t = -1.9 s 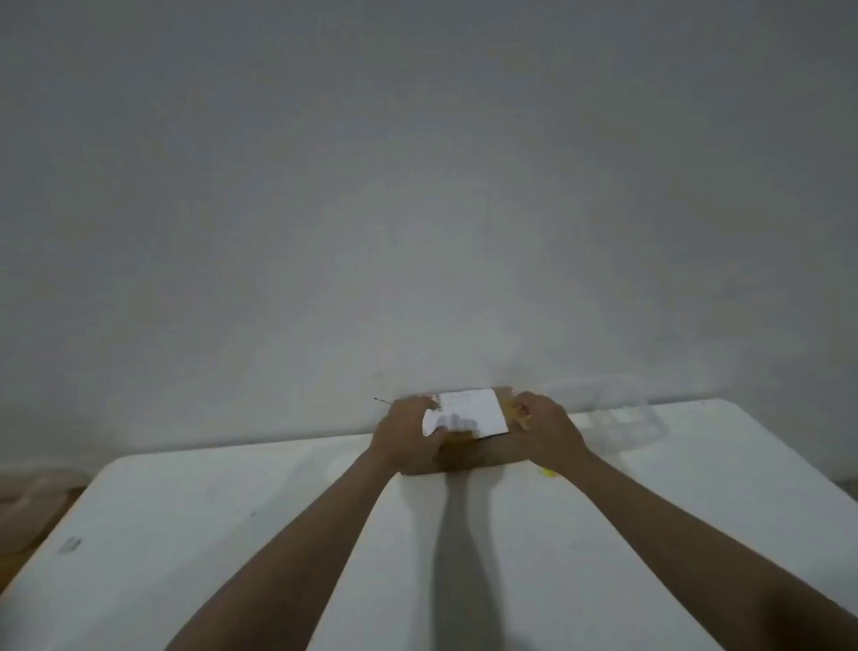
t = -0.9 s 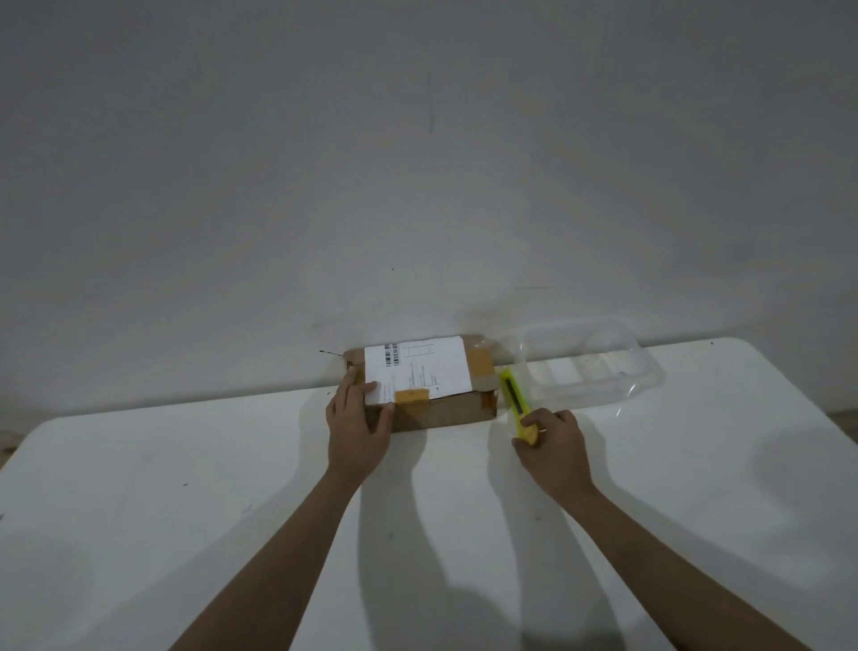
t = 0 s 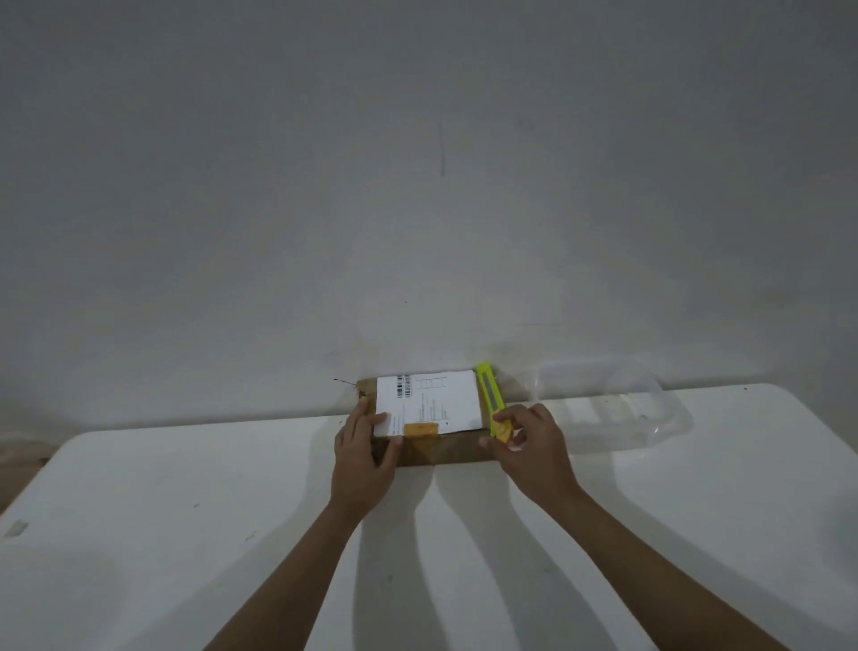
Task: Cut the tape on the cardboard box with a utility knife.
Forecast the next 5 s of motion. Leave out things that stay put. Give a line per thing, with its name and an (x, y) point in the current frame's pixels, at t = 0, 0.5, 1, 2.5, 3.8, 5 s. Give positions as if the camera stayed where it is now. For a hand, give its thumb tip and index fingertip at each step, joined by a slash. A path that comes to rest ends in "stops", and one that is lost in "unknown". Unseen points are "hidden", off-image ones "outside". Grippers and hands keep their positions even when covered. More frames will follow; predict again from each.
cardboard box with white label: (429, 417) (429, 416) (428, 437) (431, 487) stops
yellow-green utility knife: (493, 401) (491, 402) (497, 423) (568, 474) (561, 472) (568, 479)
left hand: (398, 437)/(386, 419) (398, 437)/(385, 417) (399, 459)/(386, 435) (483, 483)/(461, 428) (479, 482)/(459, 433) (478, 482)/(456, 434)
right hand: (483, 441)/(495, 421) (469, 430)/(488, 375) (478, 455)/(492, 389) (567, 480)/(564, 456) (571, 486)/(555, 454) (578, 486)/(559, 464)

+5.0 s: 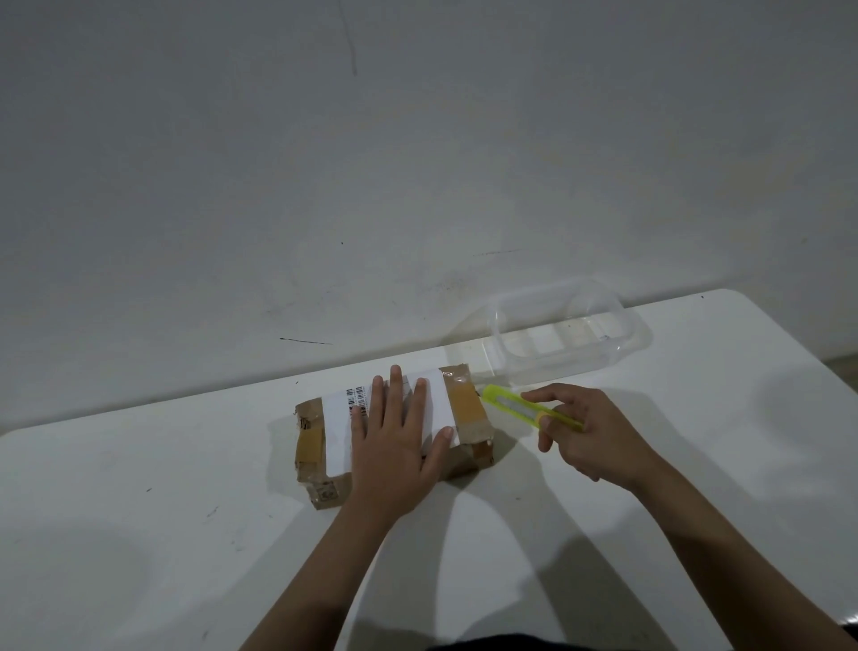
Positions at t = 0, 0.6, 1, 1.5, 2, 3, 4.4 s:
cardboard box with white label: (394, 435) (393, 435) (393, 435) (393, 434) (394, 433) (393, 434) (421, 455)
yellow-green utility knife: (532, 409) (543, 434) (523, 403) (526, 406) (528, 405) (552, 424) (507, 439)
left hand: (443, 425)/(417, 379) (445, 423)/(418, 378) (443, 424)/(418, 380) (443, 425)/(417, 381) (444, 422)/(418, 378) (445, 421)/(417, 376) (454, 460)/(411, 388)
right hand: (543, 415)/(522, 395) (556, 438)/(534, 419) (534, 406)/(517, 385) (535, 411)/(519, 390) (540, 410)/(519, 390) (571, 429)/(548, 412) (516, 441)/(499, 419)

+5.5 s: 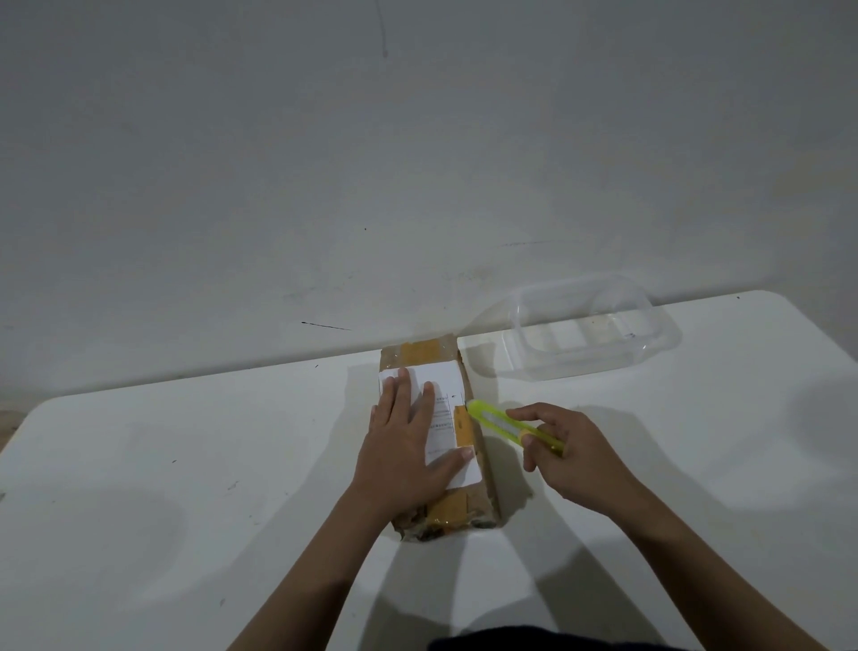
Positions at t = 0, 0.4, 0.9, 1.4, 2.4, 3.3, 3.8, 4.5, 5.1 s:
cardboard box with white label: (437, 439) (438, 439) (436, 438) (435, 437) (435, 433) (425, 414) (422, 414) (420, 433) (416, 444)
yellow-green utility knife: (516, 428) (522, 433) (522, 441) (525, 463) (549, 438) (577, 435) (563, 415) (552, 418) (532, 426)
left hand: (470, 445)/(428, 373) (471, 445)/(428, 373) (469, 444)/(427, 372) (469, 443)/(426, 373) (454, 486)/(447, 402) (476, 427)/(437, 399) (503, 446)/(500, 396) (507, 451)/(491, 403) (500, 459)/(486, 395)
right hand: (524, 433)/(506, 414) (531, 439)/(511, 420) (530, 449)/(513, 428) (534, 463)/(513, 449) (560, 441)/(540, 419) (585, 447)/(569, 420) (571, 423)/(556, 399) (555, 428)/(541, 395) (531, 440)/(522, 392)

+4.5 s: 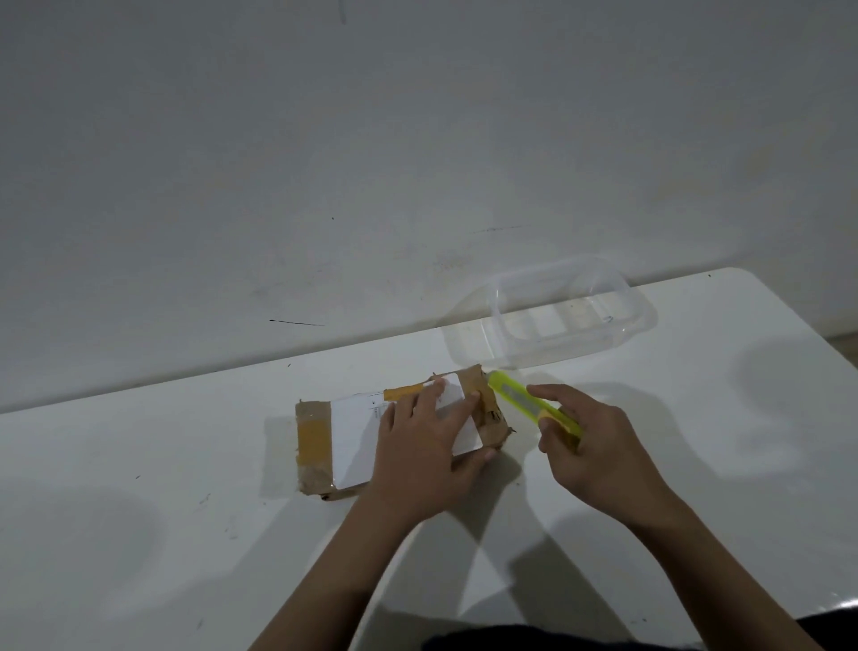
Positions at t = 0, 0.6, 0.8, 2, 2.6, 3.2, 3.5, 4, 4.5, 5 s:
cardboard box with white label: (402, 432) (399, 443) (397, 447) (395, 449) (394, 449) (388, 439) (367, 421) (345, 418) (341, 412) (352, 432)
yellow-green utility knife: (538, 409) (498, 421) (485, 419) (469, 433) (484, 452) (527, 424) (515, 412) (489, 415) (480, 414) (454, 412)
left hand: (493, 446)/(474, 395) (486, 453)/(469, 388) (481, 459)/(468, 388) (478, 457)/(462, 393) (481, 458)/(463, 391) (470, 466)/(460, 389) (430, 462)/(428, 399) (422, 431)/(390, 400) (411, 428)/(391, 402) (336, 440)/(310, 375)
right hand: (541, 419)/(526, 386) (518, 434)/(507, 385) (510, 425)/(498, 375) (523, 429)/(510, 415) (523, 443)/(504, 399) (548, 404)/(539, 390) (535, 406)/(520, 380) (517, 410)/(503, 384) (502, 412)/(490, 382) (481, 407)/(470, 382)

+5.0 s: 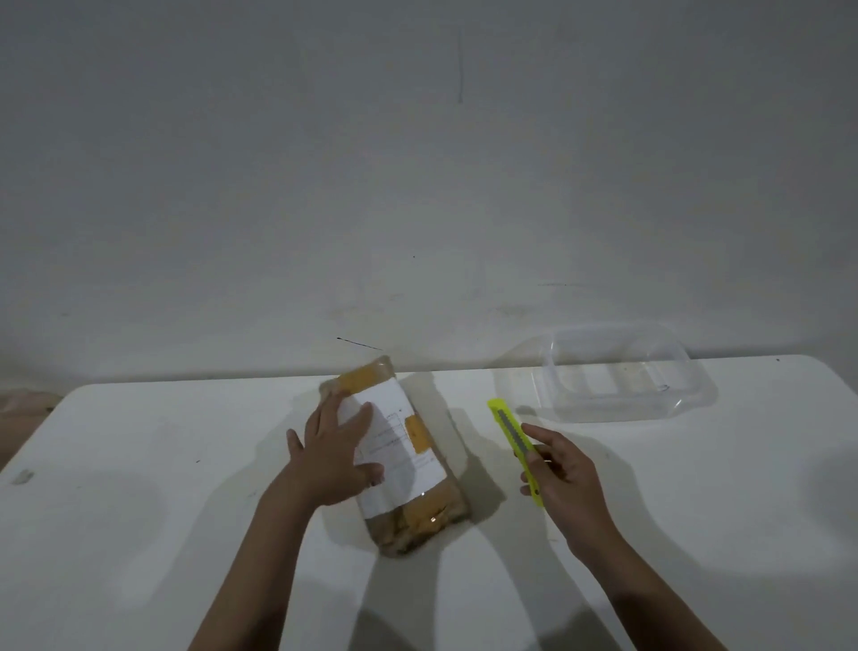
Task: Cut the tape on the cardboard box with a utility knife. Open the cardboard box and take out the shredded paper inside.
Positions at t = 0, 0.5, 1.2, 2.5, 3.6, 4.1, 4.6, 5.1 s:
cardboard box with white label: (397, 455) (381, 449) (386, 431) (375, 445) (384, 429) (386, 474) (388, 474) (384, 485)
yellow-green utility knife: (519, 448) (513, 421) stops
left hand: (382, 460)/(367, 394) (424, 459)/(401, 390) (380, 465)/(323, 390) (371, 465)/(309, 429) (373, 428)/(333, 376) (364, 460)/(330, 407) (351, 443)/(341, 399) (336, 432)/(354, 425)
right hand: (526, 453)/(519, 427) (509, 436)/(521, 418) (471, 441)/(479, 403) (444, 399)/(463, 393) (437, 403)/(451, 365) (454, 433)/(464, 398) (437, 434)/(441, 398) (448, 420)/(439, 397)

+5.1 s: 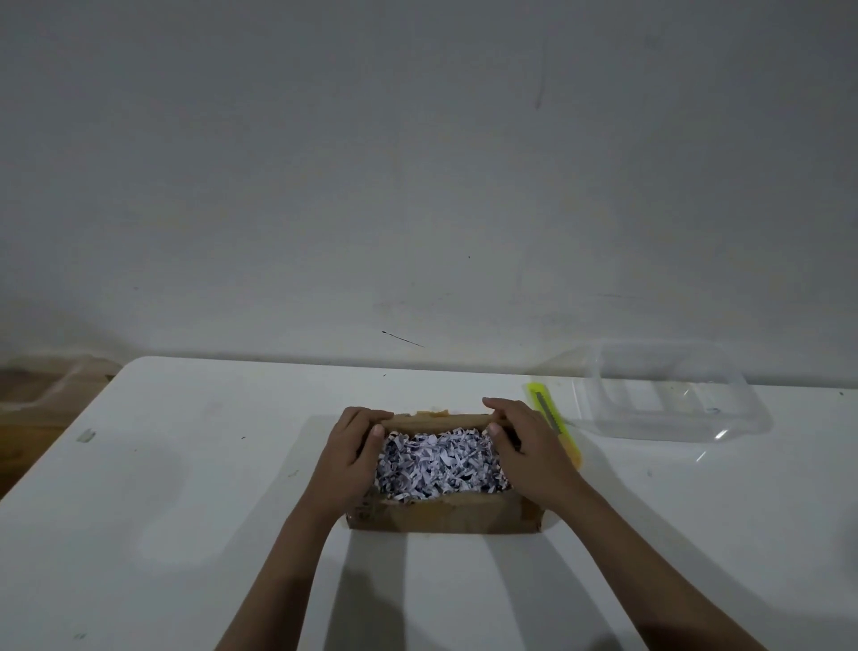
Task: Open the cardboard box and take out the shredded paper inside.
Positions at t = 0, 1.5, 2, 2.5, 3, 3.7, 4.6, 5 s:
bunch of white shredded paper: (440, 464) (450, 472) (439, 485) (437, 499) (442, 503) (458, 509) (457, 494) (452, 443)
left hand: (382, 422)/(397, 417) (413, 451)/(406, 444) (431, 441)/(415, 433) (433, 448)/(411, 449) (421, 434)/(441, 455) (451, 560)/(450, 474) (442, 536)/(442, 473) (436, 484)/(439, 420)
right hand: (490, 421)/(482, 398) (456, 475)/(460, 441) (455, 490)/(455, 441) (458, 505)/(452, 451) (456, 510)/(455, 455) (463, 541)/(450, 466) (478, 537)/(463, 464) (468, 483)/(459, 405)

